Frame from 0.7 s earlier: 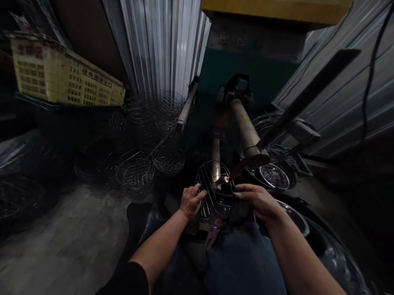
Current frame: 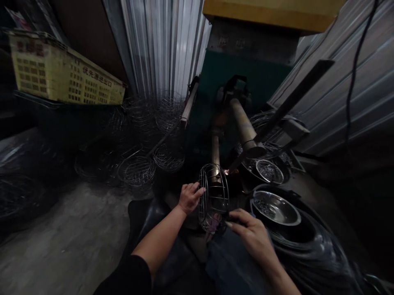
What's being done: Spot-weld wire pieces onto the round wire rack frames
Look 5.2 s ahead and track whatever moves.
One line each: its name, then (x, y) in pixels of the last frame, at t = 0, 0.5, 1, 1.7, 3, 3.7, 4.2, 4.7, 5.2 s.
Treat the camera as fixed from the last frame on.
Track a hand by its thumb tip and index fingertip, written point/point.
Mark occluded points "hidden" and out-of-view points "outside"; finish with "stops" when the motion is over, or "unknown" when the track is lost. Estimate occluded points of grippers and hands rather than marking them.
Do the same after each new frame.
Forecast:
round wire rack frame: (214, 195) (202, 201) (210, 193) (216, 184) (219, 183) (221, 184) (222, 185) (226, 186) (225, 190)
left hand: (197, 193)/(205, 190) (202, 219)/(197, 205) (215, 209)/(203, 199) (222, 199)/(211, 188) (220, 201)/(213, 187) (222, 185)/(217, 179) (227, 181)/(222, 181) (229, 176)/(220, 162) (213, 205)/(213, 188)
right hand: (228, 223)/(226, 222) (236, 215)/(235, 208) (234, 216)/(232, 209) (240, 206)/(239, 203) (242, 189)/(240, 183) (234, 189)/(236, 186) (235, 186)/(236, 184) (235, 180)/(237, 180) (251, 212)/(247, 204)

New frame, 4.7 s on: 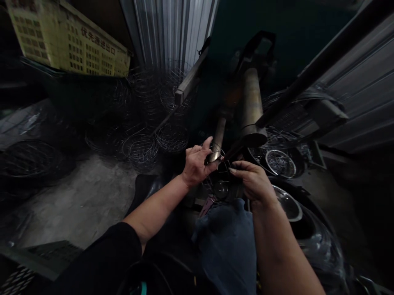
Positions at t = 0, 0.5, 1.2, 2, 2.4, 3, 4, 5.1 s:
left hand: (221, 162)/(215, 146) (204, 188)/(207, 172) (210, 181)/(209, 170) (210, 178)/(208, 169) (211, 180)/(210, 172) (211, 179)/(210, 173) (212, 177)/(212, 171) (211, 164)/(207, 167)
right hand: (227, 167)/(230, 167) (240, 201)/(238, 192) (230, 190)/(231, 186) (231, 184)/(231, 182) (234, 185)/(233, 184) (227, 170)/(228, 168) (235, 183)/(235, 177) (230, 174)/(232, 174)

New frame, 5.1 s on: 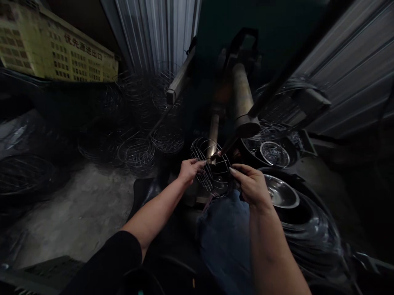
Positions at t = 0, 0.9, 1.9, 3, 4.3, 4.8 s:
left hand: (208, 160)/(205, 164) (208, 176)/(209, 169) (209, 172)/(210, 165) (209, 173)/(208, 163) (205, 166)/(202, 158) (217, 170)/(217, 157)
right hand: (228, 168)/(229, 167) (229, 179)/(229, 177) (226, 163)/(229, 162) (233, 180)/(231, 178) (232, 173)/(233, 171) (231, 173)/(232, 172)

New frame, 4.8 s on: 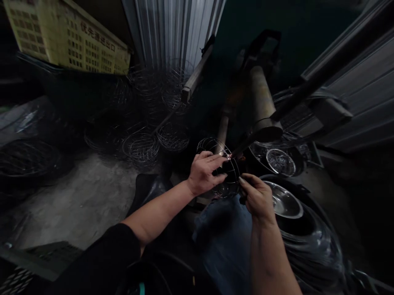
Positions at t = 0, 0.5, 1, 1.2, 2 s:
round wire rack frame: (219, 167) (220, 170) (222, 175) (220, 173) (218, 170)
left hand: (225, 173)/(226, 160) (226, 173)/(227, 167) (217, 180)/(213, 164) (216, 177)/(211, 162) (216, 170)/(211, 167)
right hand: (239, 177)/(239, 176) (240, 178)/(240, 177) (239, 195)/(239, 190) (239, 190)/(240, 184) (239, 175)/(237, 174)

